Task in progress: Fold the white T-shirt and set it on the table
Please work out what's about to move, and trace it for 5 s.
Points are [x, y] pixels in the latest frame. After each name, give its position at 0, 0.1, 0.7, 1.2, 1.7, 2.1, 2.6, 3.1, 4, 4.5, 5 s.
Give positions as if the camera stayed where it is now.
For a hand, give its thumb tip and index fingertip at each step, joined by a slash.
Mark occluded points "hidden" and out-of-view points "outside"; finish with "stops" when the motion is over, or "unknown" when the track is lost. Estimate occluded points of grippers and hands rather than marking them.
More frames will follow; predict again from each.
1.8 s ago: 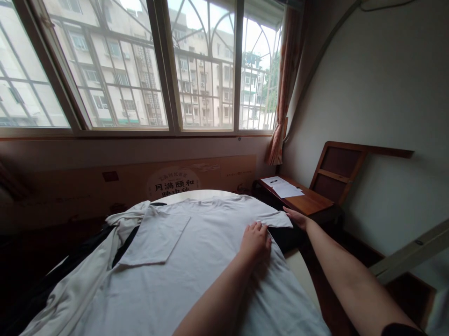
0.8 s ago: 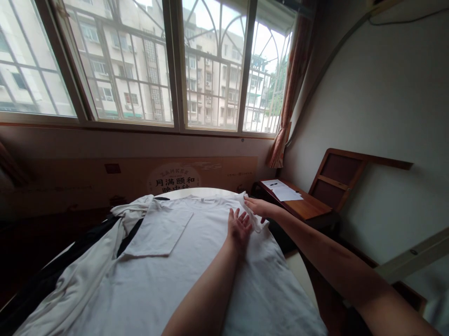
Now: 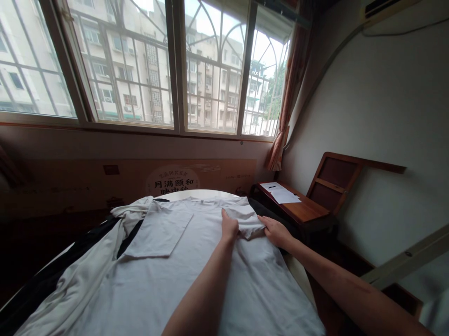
left hand: [237, 219]/[226, 206] [233, 219]/[220, 206] [262, 234]/[261, 237] [260, 233]/[260, 237] [248, 221]/[250, 223] [248, 227]/[244, 218] [249, 228]/[241, 217] [251, 227]/[244, 215] [266, 237]/[265, 230] [266, 238]/[265, 234] [266, 239]/[264, 235]
right hand: [265, 228]/[257, 217] [266, 230]/[257, 220] [248, 197]/[243, 196] [247, 197]/[244, 199] [264, 212]/[257, 201] [265, 232]/[261, 218] [268, 228]/[263, 229] [269, 230]/[263, 230] [247, 199]/[244, 200] [244, 198]/[244, 199] [245, 194]/[243, 194]

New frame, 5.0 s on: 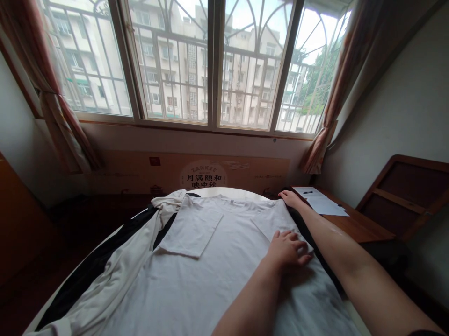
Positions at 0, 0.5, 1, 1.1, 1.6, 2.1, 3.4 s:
white T-shirt: [224, 259] [225, 259] [224, 258] [223, 258] [223, 259] [224, 259] [234, 322]
left hand: [313, 260]/[308, 253] [272, 232]/[275, 222] [267, 223]/[271, 215] [265, 223]/[269, 214] [272, 232]/[281, 220] [282, 233]/[278, 224] [290, 320]/[284, 302]
right hand: [280, 196]/[277, 196] [288, 205]/[278, 205] [287, 207]/[281, 205] [288, 207]/[281, 205] [286, 209]/[280, 205] [286, 199]/[280, 190] [320, 281]/[301, 259]

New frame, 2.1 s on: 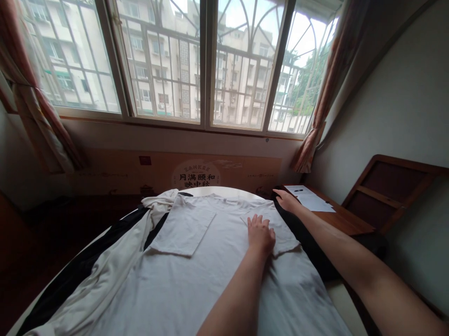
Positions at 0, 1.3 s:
white T-shirt: [216, 258] [225, 317]
left hand: [273, 230]/[270, 222] [278, 310]/[274, 295]
right hand: [277, 197]/[272, 189] [307, 273]/[290, 254]

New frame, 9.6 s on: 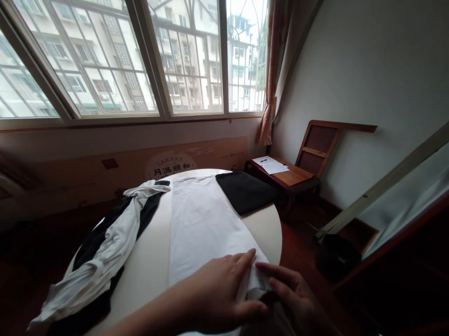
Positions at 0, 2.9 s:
white T-shirt: [207, 229] [211, 278]
right hand: [272, 278]/[259, 267] [293, 320]/[280, 301]

